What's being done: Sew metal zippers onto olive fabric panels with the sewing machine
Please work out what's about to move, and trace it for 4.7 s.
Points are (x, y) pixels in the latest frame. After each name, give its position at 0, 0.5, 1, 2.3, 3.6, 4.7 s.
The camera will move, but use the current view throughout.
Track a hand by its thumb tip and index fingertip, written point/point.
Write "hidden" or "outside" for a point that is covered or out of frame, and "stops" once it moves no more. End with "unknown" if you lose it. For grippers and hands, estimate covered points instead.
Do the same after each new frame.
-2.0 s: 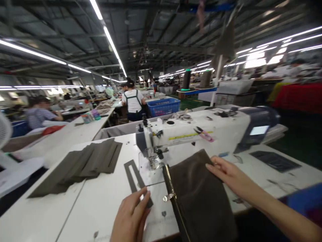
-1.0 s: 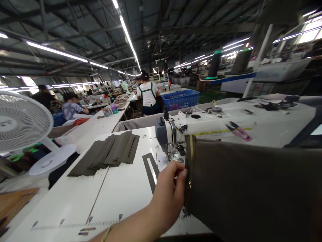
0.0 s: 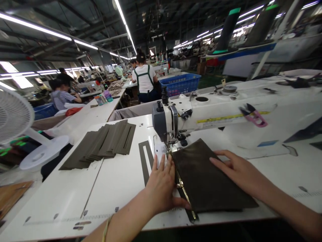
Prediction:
olive fabric panel with metal zipper: (207, 178) (204, 176) (202, 178) (207, 186) (206, 171) (199, 162)
olive slotted fabric strip: (147, 163) (147, 163) (147, 163) (166, 195) (175, 177) (177, 174)
left hand: (196, 209)/(176, 162) (196, 210)/(176, 161) (185, 206)/(168, 158) (153, 172)/(161, 165) (169, 170)/(176, 164) (170, 159)/(173, 158)
right hand: (210, 162)/(211, 161) (190, 177)/(181, 160) (180, 171)/(172, 158) (186, 174)/(178, 162) (179, 176)/(175, 156) (182, 168)/(171, 155)

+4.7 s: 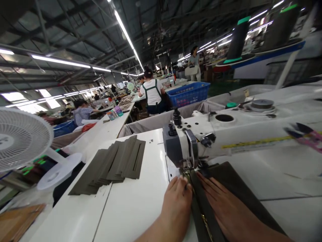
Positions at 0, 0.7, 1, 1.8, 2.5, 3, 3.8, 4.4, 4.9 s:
olive fabric panel with metal zipper: (231, 198) (233, 195) (233, 196) (229, 190) (230, 192) (224, 183) (223, 176) stops
olive slotted fabric strip: (201, 212) (204, 211) (203, 212) (201, 208) (198, 196) (195, 184) (197, 188) stops
left hand: (190, 189)/(194, 187) (190, 189)/(196, 185) (190, 188)/(195, 185) (187, 191)/(192, 186) (193, 198)/(196, 194) (188, 183)/(189, 183) (192, 194)/(197, 191) (197, 196)/(200, 195) (193, 199)/(199, 195)
right hand: (208, 203)/(190, 184) (209, 202)/(192, 180) (209, 202)/(191, 180) (212, 222)/(197, 203) (220, 236)/(204, 228) (207, 205)/(196, 206) (199, 175)/(195, 180) (199, 172)/(199, 176) unknown

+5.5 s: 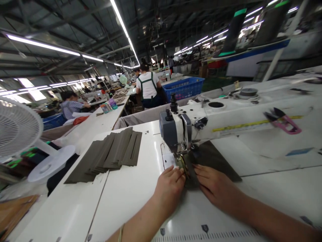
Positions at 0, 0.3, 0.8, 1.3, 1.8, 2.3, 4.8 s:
olive fabric panel with metal zipper: (210, 161) (211, 157) (210, 153) (208, 151) (209, 151) (209, 150) (216, 188)
olive slotted fabric strip: (189, 171) (189, 168) (186, 162) (184, 162) (183, 160) (182, 160) (201, 160)
left hand: (185, 179)/(189, 177) (184, 173)/(187, 173) (181, 163)/(181, 165) (180, 166)/(182, 167) (179, 163)/(179, 165) (178, 164)/(179, 165) (178, 167)/(181, 164)
right hand: (200, 179)/(186, 175) (198, 173)/(186, 172) (194, 162)/(187, 165) (193, 162)/(188, 166) (191, 159)/(188, 162) (191, 159)/(188, 161) (204, 158)/(207, 162)

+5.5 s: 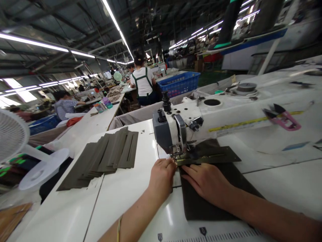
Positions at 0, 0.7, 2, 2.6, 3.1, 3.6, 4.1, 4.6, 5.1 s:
olive fabric panel with metal zipper: (216, 185) (216, 186) (214, 182) (215, 174) (197, 169) (196, 207) (198, 202) (215, 182) (216, 195)
olive slotted fabric strip: (207, 157) (211, 155) (207, 150) (208, 149) (191, 155) (200, 186) (203, 184) (198, 171) (190, 199)
left hand: (175, 166)/(179, 165) (177, 166)/(179, 164) (176, 161)/(176, 165) (173, 161)/(175, 165) (174, 167)/(175, 167) (176, 190)/(183, 188) (189, 183)/(189, 184) (174, 168)/(176, 170) (180, 190)/(184, 178)
right hand: (186, 174)/(183, 170) (186, 166)/(179, 162) (186, 162)/(176, 161) (184, 162)/(175, 160) (203, 166)/(193, 157) (196, 188)/(202, 200) (202, 179)/(215, 194) unknown

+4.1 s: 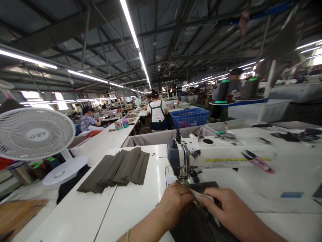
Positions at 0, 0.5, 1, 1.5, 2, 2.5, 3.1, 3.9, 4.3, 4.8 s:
olive fabric panel with metal zipper: (199, 218) (214, 206) (217, 224) (219, 222) (221, 224) (217, 219) (216, 212) (212, 201) (210, 193) (209, 187)
olive slotted fabric strip: (204, 204) (200, 193) (194, 224) (196, 221) (197, 224) (198, 228) (199, 223) (195, 214) (192, 204) (189, 197)
left hand: (193, 204)/(193, 205) (181, 187)/(182, 189) (184, 211)/(189, 201) (188, 215)/(193, 197) (190, 214)/(191, 201) (184, 214)/(189, 197) (186, 211)/(190, 195) (186, 208)/(190, 204) (183, 198)/(189, 195) (180, 194)/(185, 192)

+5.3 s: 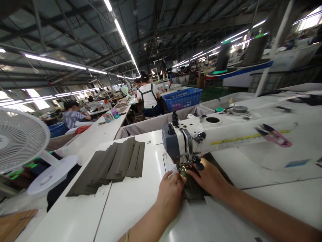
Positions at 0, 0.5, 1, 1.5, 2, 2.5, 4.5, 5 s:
olive fabric panel with metal zipper: (212, 171) (213, 175) (211, 171) (209, 169) (209, 166) (209, 165) (206, 184) hidden
olive slotted fabric strip: (191, 184) (189, 177) (189, 180) (186, 177) (185, 174) (184, 172) hidden hidden
left hand: (181, 188)/(188, 181) (187, 191)/(190, 190) (187, 182)/(189, 182) (185, 190)/(186, 181) (185, 180)/(187, 178) (185, 175)/(184, 178) (177, 181)/(179, 189) unknown
right hand: (191, 171)/(191, 170) (201, 192)/(188, 185) (198, 185)/(186, 179) (197, 187)/(186, 179) (198, 176)/(185, 174) (194, 173)/(185, 174) unknown

